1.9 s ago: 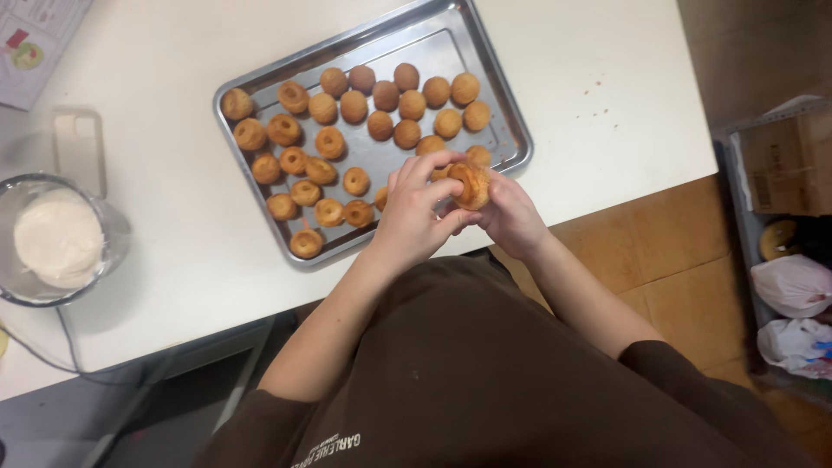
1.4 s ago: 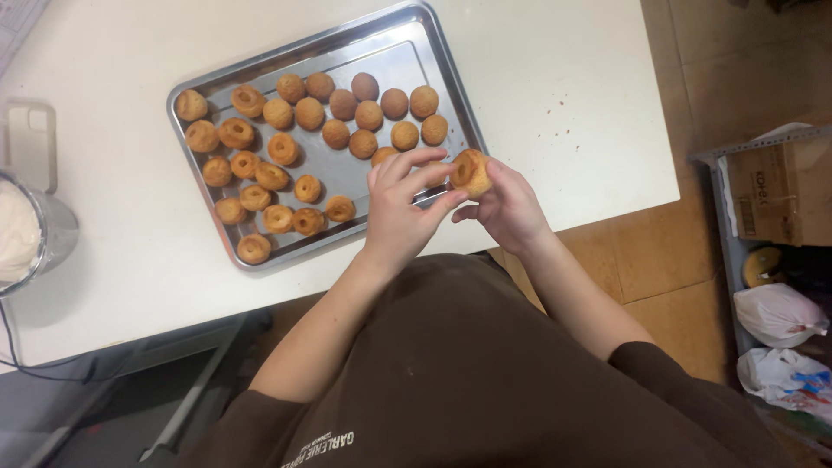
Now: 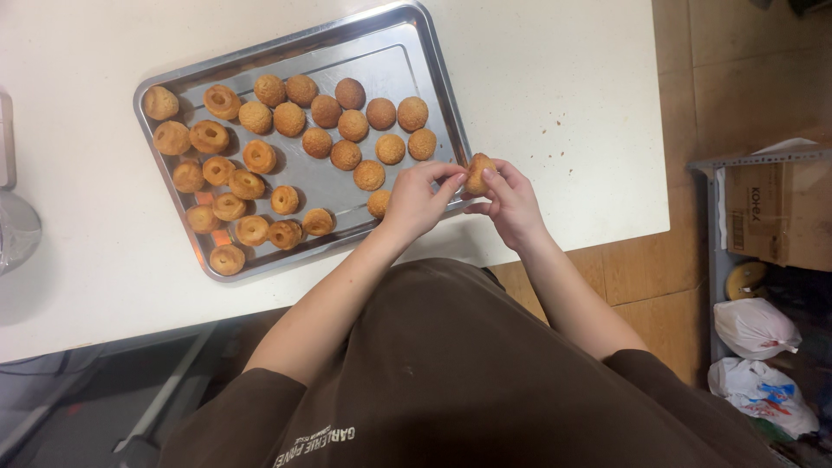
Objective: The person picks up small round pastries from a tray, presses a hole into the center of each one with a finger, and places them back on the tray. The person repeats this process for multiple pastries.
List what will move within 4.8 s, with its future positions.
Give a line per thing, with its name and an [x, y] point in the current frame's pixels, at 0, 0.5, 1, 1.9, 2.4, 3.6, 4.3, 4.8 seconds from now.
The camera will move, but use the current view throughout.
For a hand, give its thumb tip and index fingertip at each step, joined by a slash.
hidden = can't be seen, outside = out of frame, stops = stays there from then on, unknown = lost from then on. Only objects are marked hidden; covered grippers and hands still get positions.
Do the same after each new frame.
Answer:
round golden pastry: [480, 174] [480, 179] [483, 187] [398, 211] [320, 183] [283, 190] stops
round golden-brown pastry: [317, 142] [317, 142] [317, 142] [317, 142] [317, 142] [296, 217] [307, 235] [295, 242]
left hand: [463, 177]/[463, 172] [466, 179]/[464, 176] [450, 189]/[459, 177] [382, 217]/[376, 208] [239, 239]/[237, 232] [261, 267]/[244, 226] [277, 289]/[268, 252] [275, 282]/[258, 258]
right hand: [488, 169]/[477, 164] [481, 179]/[480, 164] [501, 182]/[481, 179] [416, 213]/[405, 191] [321, 202]/[319, 167] [321, 197]/[290, 196] [303, 247]/[303, 211] [281, 266]/[288, 217]

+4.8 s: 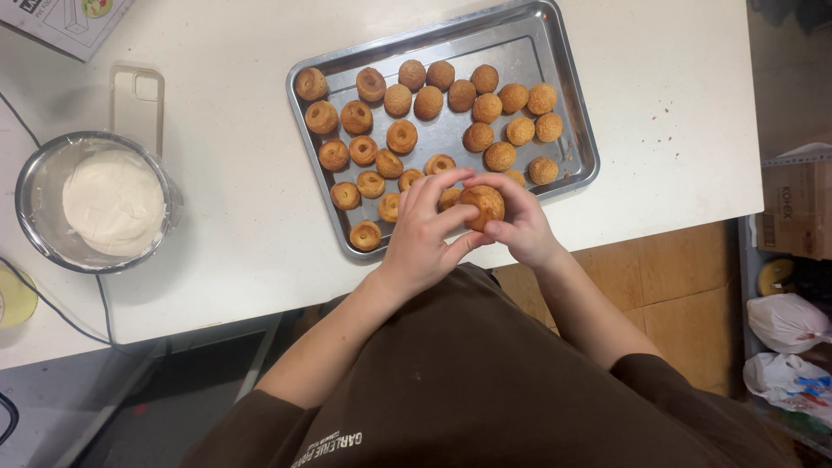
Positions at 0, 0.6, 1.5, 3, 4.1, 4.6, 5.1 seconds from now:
round golden-brown pastry: [482, 207] [478, 205] [492, 192] [473, 204] [428, 143] stops
round light golden pastry: [398, 100] [398, 100] [398, 100] [398, 100] [398, 100] [398, 100] [457, 95]
left hand: [484, 239]/[473, 216] [480, 236]/[469, 213] [479, 208]/[470, 197] [481, 232]/[470, 212] [438, 156]/[423, 154] [403, 111]/[393, 85] [470, 118]/[448, 81]
right hand: [491, 225]/[471, 185] [500, 183]/[464, 195] [494, 219]/[492, 172] [496, 198]/[476, 183] [509, 184]/[495, 179] [529, 175]/[515, 172] [557, 163]/[534, 161]

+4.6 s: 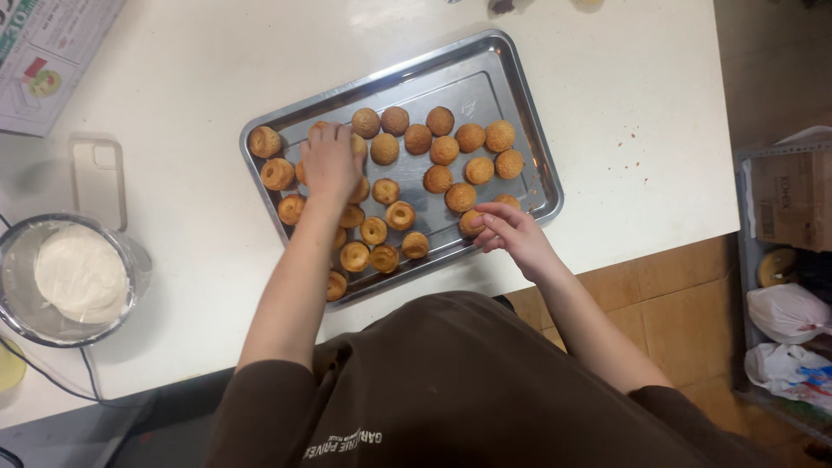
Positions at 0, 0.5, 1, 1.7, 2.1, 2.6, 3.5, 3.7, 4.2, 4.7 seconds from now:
round light golden pastry: [354, 147] [404, 152] [557, 213] [577, 224] [571, 240] [570, 262] [698, 381] [763, 398] outside outside
left hand: [361, 154]/[349, 131] [420, 168]/[395, 135] [536, 240]/[539, 212] [562, 249]/[549, 228] [559, 263]/[538, 246] [566, 275]/[549, 267] [647, 393]/[659, 365] [716, 413]/[730, 384] outside outside
right hand: [488, 217]/[476, 209] [512, 206]/[493, 201] [547, 227]/[532, 192] [565, 233]/[553, 189] [560, 233]/[539, 203] [575, 235]/[538, 223] [640, 376]/[667, 336] [708, 382]/[702, 349] outside outside

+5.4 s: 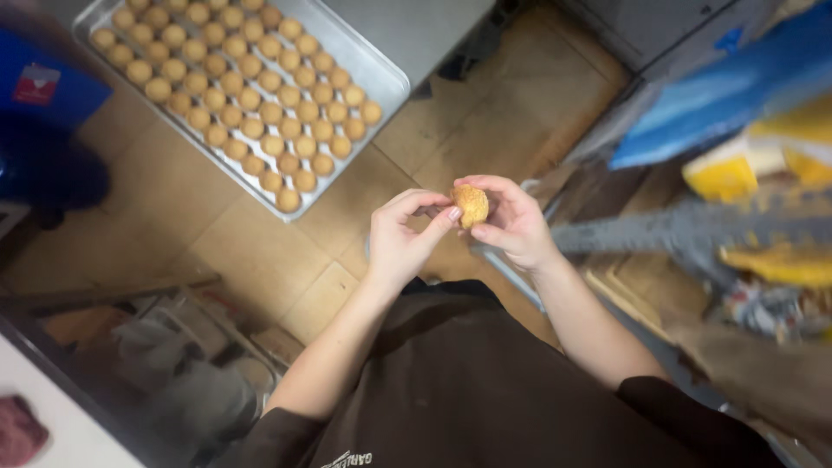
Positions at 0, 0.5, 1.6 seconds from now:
round light golden pastry: [469, 205] outside outside
left hand: [457, 213]/[448, 202] outside outside
right hand: [475, 230]/[472, 184] outside outside

